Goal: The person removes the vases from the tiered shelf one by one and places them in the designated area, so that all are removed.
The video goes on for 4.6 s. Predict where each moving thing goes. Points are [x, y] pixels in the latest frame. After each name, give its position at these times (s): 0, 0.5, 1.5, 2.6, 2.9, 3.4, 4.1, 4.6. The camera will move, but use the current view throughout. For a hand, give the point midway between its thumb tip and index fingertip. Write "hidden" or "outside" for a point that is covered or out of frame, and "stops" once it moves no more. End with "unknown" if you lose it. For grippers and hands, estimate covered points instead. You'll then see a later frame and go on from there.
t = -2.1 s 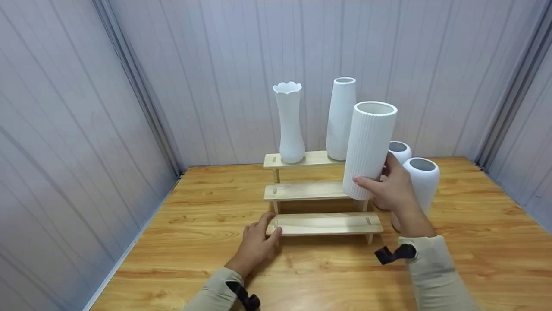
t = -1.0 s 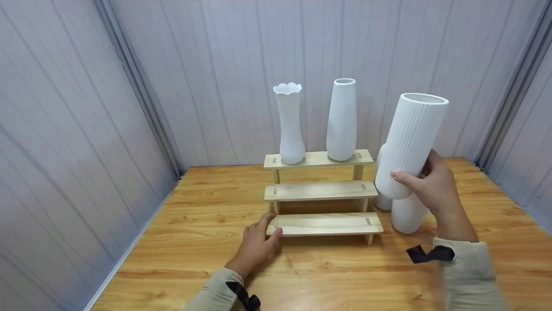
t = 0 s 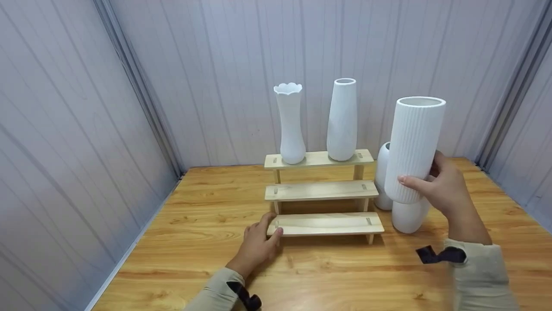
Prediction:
white ribbed cylindrical vase: [413, 149] [411, 150] [433, 146] [468, 148] [469, 148] [473, 150] [477, 151] [468, 158]
right hand: [408, 160] [408, 161] [424, 156] [457, 159] [460, 160] [463, 160] [467, 161] [459, 167]

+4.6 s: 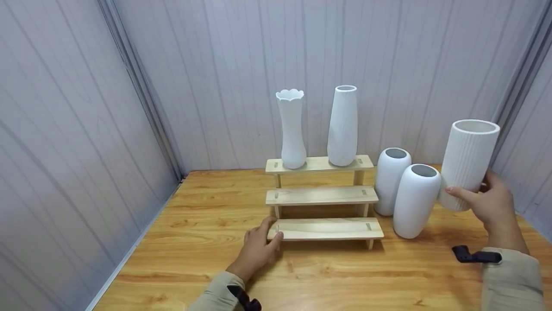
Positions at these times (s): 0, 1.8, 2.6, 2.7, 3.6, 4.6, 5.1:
white ribbed cylindrical vase: [467, 165] [437, 174] hidden hidden [423, 160] stops
right hand: [458, 173] [430, 189] unknown

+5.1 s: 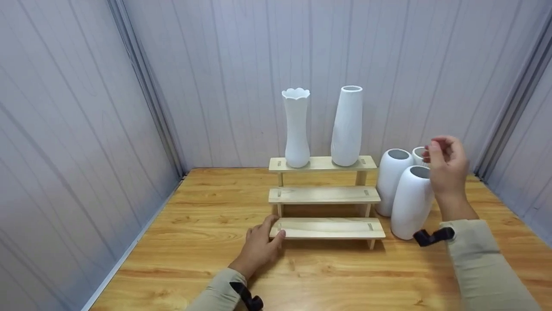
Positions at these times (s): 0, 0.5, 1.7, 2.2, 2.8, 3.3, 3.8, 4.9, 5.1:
white tapered narrow-neck vase: [348, 127] [348, 127] [347, 127] [350, 130] [353, 138] [357, 159] [369, 179] [393, 209] [395, 209]
right hand: [429, 139] [383, 120] [343, 134] [344, 139] [346, 149] [350, 167] [363, 188] [389, 218] [391, 218]

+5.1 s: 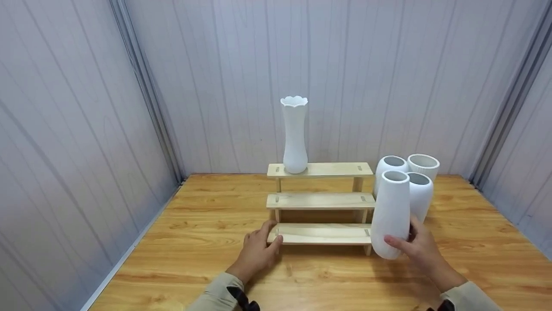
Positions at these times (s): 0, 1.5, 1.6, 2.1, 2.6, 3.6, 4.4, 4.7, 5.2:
white tapered narrow-neck vase: [391, 215] [409, 220] [407, 222] [401, 226] [400, 228] [405, 231] [430, 233] [438, 229] [445, 221]
right hand: [387, 224] [402, 224] [401, 225] [397, 231] [397, 233] [399, 236] [425, 240] [433, 233] [438, 222]

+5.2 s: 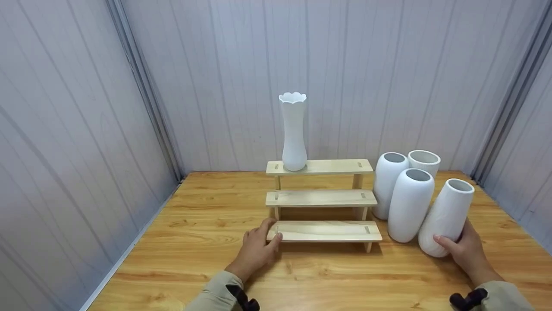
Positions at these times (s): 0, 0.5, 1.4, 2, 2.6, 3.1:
white tapered narrow-neck vase: [446, 218] [445, 210] [440, 200] [440, 197] [443, 180] [443, 180]
right hand: [439, 219] [439, 212] [435, 203] [435, 195] [441, 134] unknown

